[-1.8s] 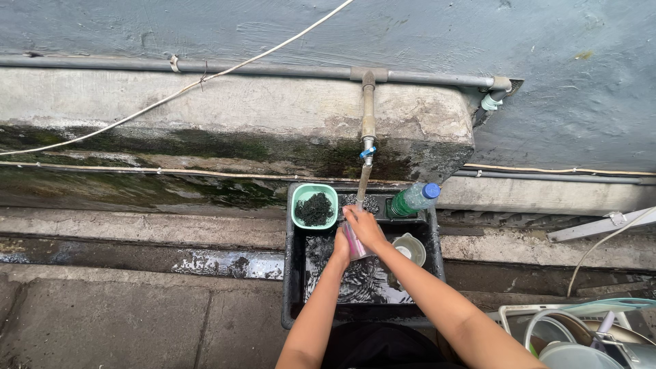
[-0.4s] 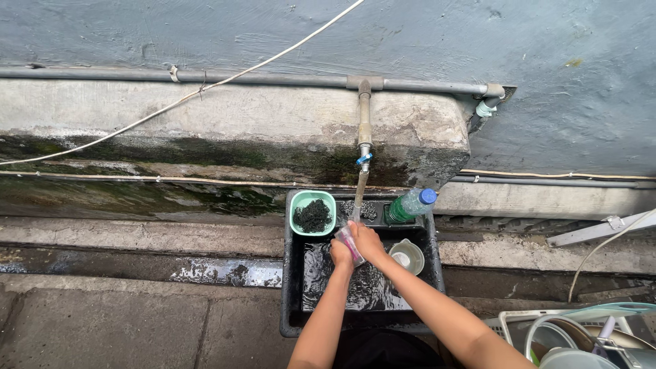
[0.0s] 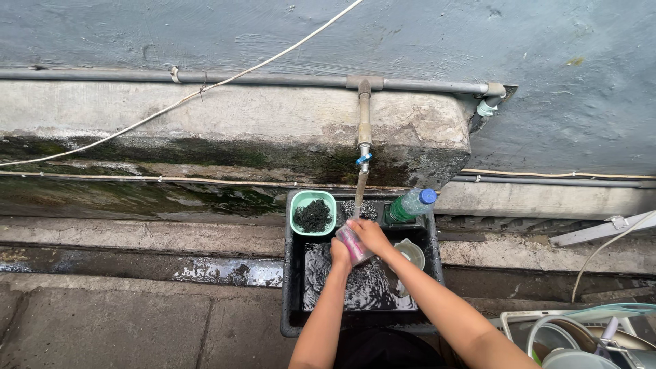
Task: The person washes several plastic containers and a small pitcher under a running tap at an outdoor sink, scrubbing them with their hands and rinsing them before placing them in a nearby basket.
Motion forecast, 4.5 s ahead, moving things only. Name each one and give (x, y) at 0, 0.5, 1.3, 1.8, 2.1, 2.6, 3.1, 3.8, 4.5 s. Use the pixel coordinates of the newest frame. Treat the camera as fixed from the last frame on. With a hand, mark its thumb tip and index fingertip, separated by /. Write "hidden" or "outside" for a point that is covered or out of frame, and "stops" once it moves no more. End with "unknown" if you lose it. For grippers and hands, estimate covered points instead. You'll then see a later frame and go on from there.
left hand: (336, 234)/(351, 230) (340, 232)/(356, 228) (343, 221)/(368, 229) (345, 221)/(367, 236) (346, 227)/(361, 234) (346, 227)/(368, 239) (340, 232)/(355, 235) (341, 235)/(358, 240) (339, 236)/(348, 239)
right hand: (348, 221)/(351, 228) (351, 222)/(350, 219) (351, 226)/(353, 221) (347, 241)/(347, 229) (360, 218)/(365, 233) (354, 220)/(353, 220) (360, 220)/(353, 221) (356, 220)/(353, 223) (358, 223)/(357, 226)

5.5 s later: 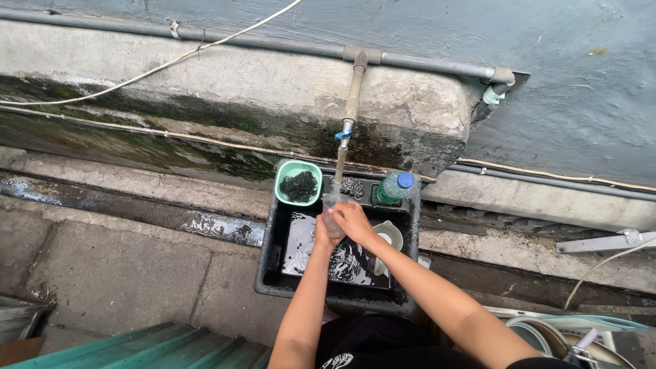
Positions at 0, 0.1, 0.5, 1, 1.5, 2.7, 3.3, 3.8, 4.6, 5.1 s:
small clear measuring pitcher with pink markings: (334, 215) (332, 217) (339, 216) (338, 234) (328, 233) (323, 219) (327, 222) (327, 221) (324, 222) (322, 222)
left hand: (318, 211)/(333, 208) (317, 212)/(332, 209) (321, 201)/(338, 201) (352, 242)/(335, 228) (345, 243)/(319, 225) (338, 228)/(308, 209) (337, 231)/(310, 213) stops
right hand: (329, 212)/(335, 217) (329, 216)/(335, 219) (343, 215)/(341, 211) (352, 224)/(349, 212) (366, 197)/(354, 200) (352, 200)/(346, 198) (344, 213)/(342, 210) (341, 205)/(349, 206) (336, 205)/(343, 208) (342, 204)/(344, 201)

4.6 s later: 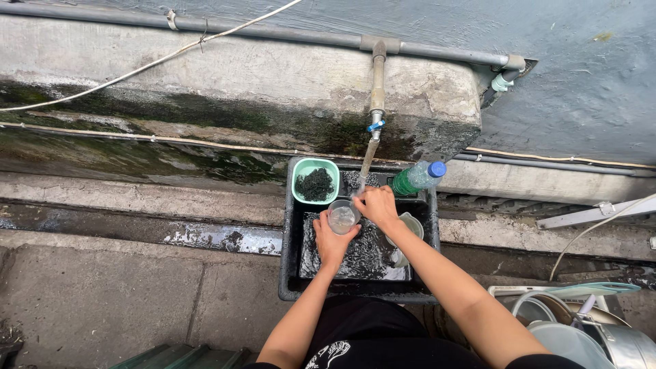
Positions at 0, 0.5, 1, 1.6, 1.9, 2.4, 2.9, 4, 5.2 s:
small clear measuring pitcher with pink markings: (343, 216) (339, 217) (349, 229) (353, 223) (349, 222) (352, 220) (354, 221) (353, 235) (344, 219)
left hand: (360, 226)/(330, 212) (358, 224)/(327, 212) (358, 224)/(330, 219) (335, 214)/(362, 227) (328, 212)/(361, 224) (334, 211)/(363, 221) (344, 208)/(365, 223) (363, 230)/(354, 235) (358, 227)/(329, 215)
right hand: (353, 199)/(359, 202) (356, 197)/(356, 195) (357, 198)/(357, 211) (353, 194)/(356, 206) (363, 187)/(353, 192) (359, 185)/(350, 192) (353, 195)/(346, 205) (355, 176)/(350, 186) (347, 203)/(348, 196)

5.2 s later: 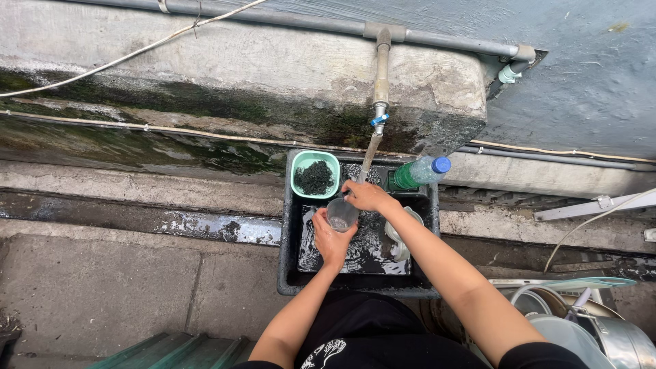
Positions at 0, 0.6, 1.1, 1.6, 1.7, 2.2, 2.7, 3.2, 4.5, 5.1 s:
small clear measuring pitcher with pink markings: (342, 214) (340, 211) (345, 211) (347, 213) (346, 212) (338, 211) (339, 214) (349, 220) (361, 197) (358, 193)
left hand: (356, 223)/(327, 211) (356, 219)/(325, 211) (359, 222)/(331, 213) (358, 225)/(332, 213) (358, 223)/(331, 212) (356, 217)/(325, 213) (354, 223)/(325, 211) (346, 211)/(332, 214) (343, 190)/(344, 206) (348, 196)/(345, 211)
right hand: (346, 197)/(346, 190) (343, 197)/(350, 191) (344, 197)/(353, 197) (346, 198)/(354, 199) (346, 195)/(355, 193) (340, 198)/(353, 194) (347, 204)/(355, 201) (352, 190)/(355, 198) (376, 201)/(365, 215) (382, 181)/(365, 203)

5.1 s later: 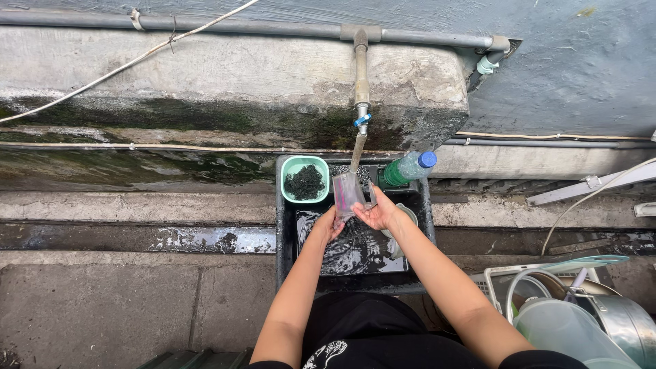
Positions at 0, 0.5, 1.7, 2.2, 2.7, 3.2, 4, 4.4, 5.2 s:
small clear measuring pitcher with pink markings: (350, 195) (353, 203) (361, 201) (362, 203) (360, 203) (361, 204) (360, 201) (359, 206) (360, 206)
left hand: (340, 198)/(338, 214) (346, 198)/(351, 205) (340, 195)/(351, 193) (345, 193)/(349, 195) (339, 195)/(345, 197) (340, 197)/(345, 200) (338, 201)/(343, 194) (338, 203)/(344, 199) (340, 202)/(343, 206)
right hand: (372, 181)/(357, 204) (378, 193)/(369, 197) (372, 212)/(374, 192) stops

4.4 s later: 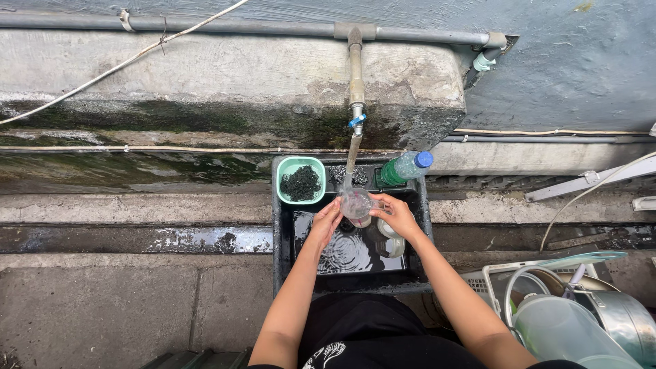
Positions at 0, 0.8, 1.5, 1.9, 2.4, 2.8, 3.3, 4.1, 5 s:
small clear measuring pitcher with pink markings: (357, 205) (358, 206) (358, 209) (358, 207) (359, 208) (352, 215) (351, 213) (385, 201) (227, 285)
left hand: (336, 202)/(341, 198) (337, 202)/(341, 205) (341, 204)/(345, 215) (343, 200)/(348, 207) (344, 198)/(349, 202) (339, 205)/(355, 213) (325, 200)/(352, 228) (351, 207)/(362, 214) (372, 192)/(379, 192)
right hand: (371, 213)/(369, 196) (373, 212)/(370, 194) (372, 214)/(365, 196) (371, 211)/(367, 193) (356, 209)/(358, 193) (333, 199)/(338, 190) (361, 197)/(367, 202) (399, 215)/(406, 206) (441, 165)/(435, 161)

